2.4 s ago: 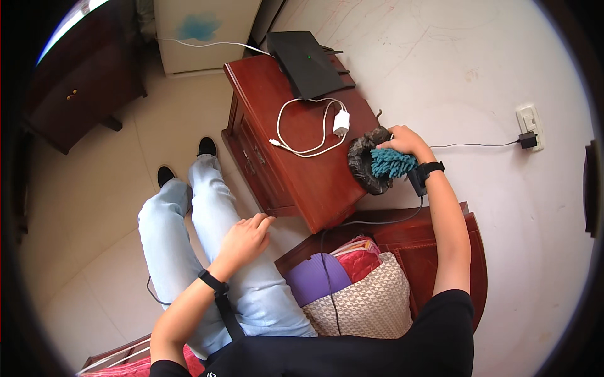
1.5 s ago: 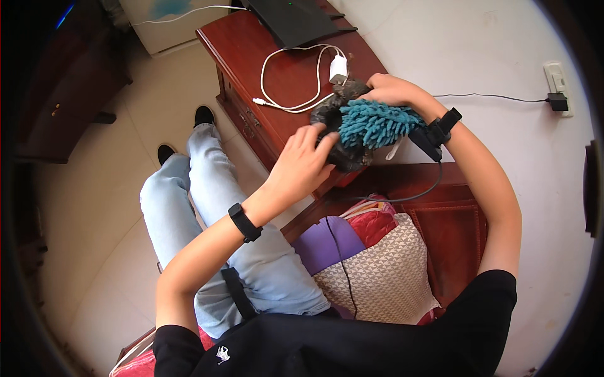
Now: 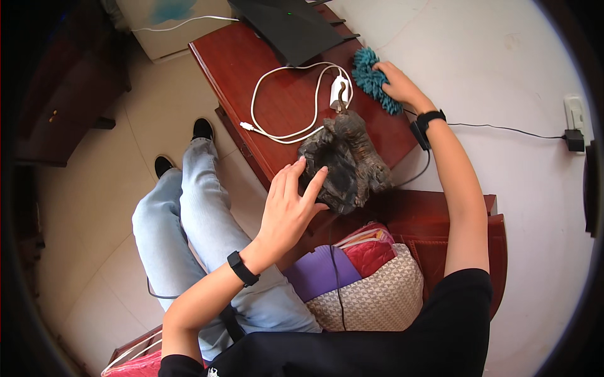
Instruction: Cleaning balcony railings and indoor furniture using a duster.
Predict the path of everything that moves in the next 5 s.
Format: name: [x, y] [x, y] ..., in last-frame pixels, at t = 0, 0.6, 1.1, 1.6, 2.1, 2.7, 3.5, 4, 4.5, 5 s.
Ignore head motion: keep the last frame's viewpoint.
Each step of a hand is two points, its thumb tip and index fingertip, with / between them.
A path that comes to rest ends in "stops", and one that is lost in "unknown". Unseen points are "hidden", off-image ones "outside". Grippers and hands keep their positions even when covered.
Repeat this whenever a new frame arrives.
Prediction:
teal chenille duster: [373, 80] [396, 203] [363, 254] [296, 198] [296, 196] [295, 198] [232, 222] [241, 230] [250, 218] [263, 227]
dark bronze animal figurine: [344, 162] [355, 155] [359, 122] stops
red-brown wooden drawer: [247, 149] [247, 149] [247, 149] [247, 149] [245, 148] [239, 153] [205, 183] [210, 182] [212, 183] [207, 179]
left hand: [320, 207]/[324, 169] [332, 183]/[334, 148] [347, 146]/[344, 127] [218, 183]/[228, 183] [249, 157]/[248, 157] [245, 161]/[245, 161] [196, 168]/[199, 168] [206, 161]/[197, 162] [204, 161]/[197, 160] [205, 160]/[190, 155]
right hand: [385, 83]/[372, 69] [405, 207]/[408, 191] [370, 263]/[380, 245] [306, 216]/[307, 200] [304, 217]/[306, 199] [303, 221]/[307, 204] [242, 232]/[244, 214] [250, 238]/[244, 228] [270, 202]/[258, 199] [272, 213]/[260, 212]

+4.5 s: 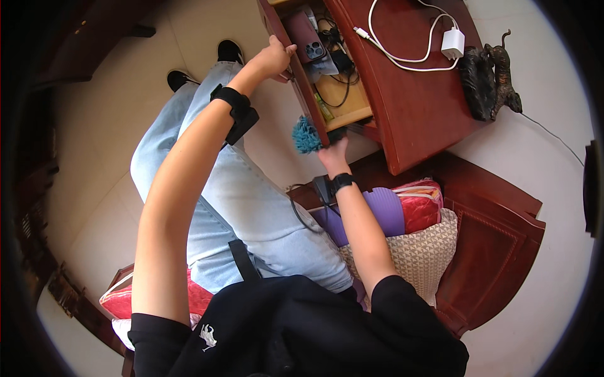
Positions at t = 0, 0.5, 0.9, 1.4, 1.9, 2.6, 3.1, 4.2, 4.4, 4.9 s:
teal chenille duster: [309, 135] [322, 147] [354, 152] [282, 44] [274, 3] [288, 60] [306, 95] [328, 79] [316, 79] [318, 87]
red-brown wooden drawer: [293, 74] [288, 68] [288, 66] [285, 67] [285, 67] [285, 67] [285, 67] [316, 52] [325, 55] [325, 55]
left hand: [294, 45]/[278, 46] [295, 46]/[270, 39] [299, 64]/[285, 48] [212, 38]/[223, 32] [169, 44]/[182, 35] [178, 45]/[189, 37] [180, 53]/[190, 47] [197, 40]/[207, 35] [197, 41]/[207, 35] [203, 39]/[213, 33]
right hand: [338, 123]/[325, 116] [339, 135]/[325, 129] [371, 146]/[358, 132] [287, 51]/[284, 37] [252, 17]/[255, 14] [288, 85]/[278, 80] [308, 120]/[302, 114] [310, 96]/[307, 94] [317, 96]/[309, 97] [339, 99]/[326, 97]

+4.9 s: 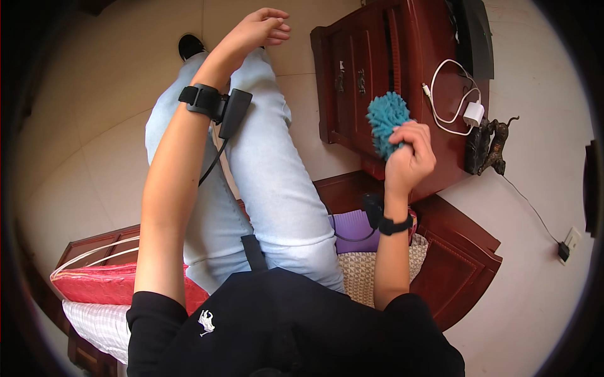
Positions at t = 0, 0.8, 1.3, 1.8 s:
teal chenille duster: [388, 123] [340, 102] [349, 105] [411, 163]
left hand: [279, 20]/[285, 18] [276, 23]/[283, 21] [281, 22]/[289, 20] [220, 23]/[235, 16]
right hand: [400, 138]/[395, 135] [343, 121]/[342, 114] [356, 114]/[356, 107] [443, 188]/[444, 169]

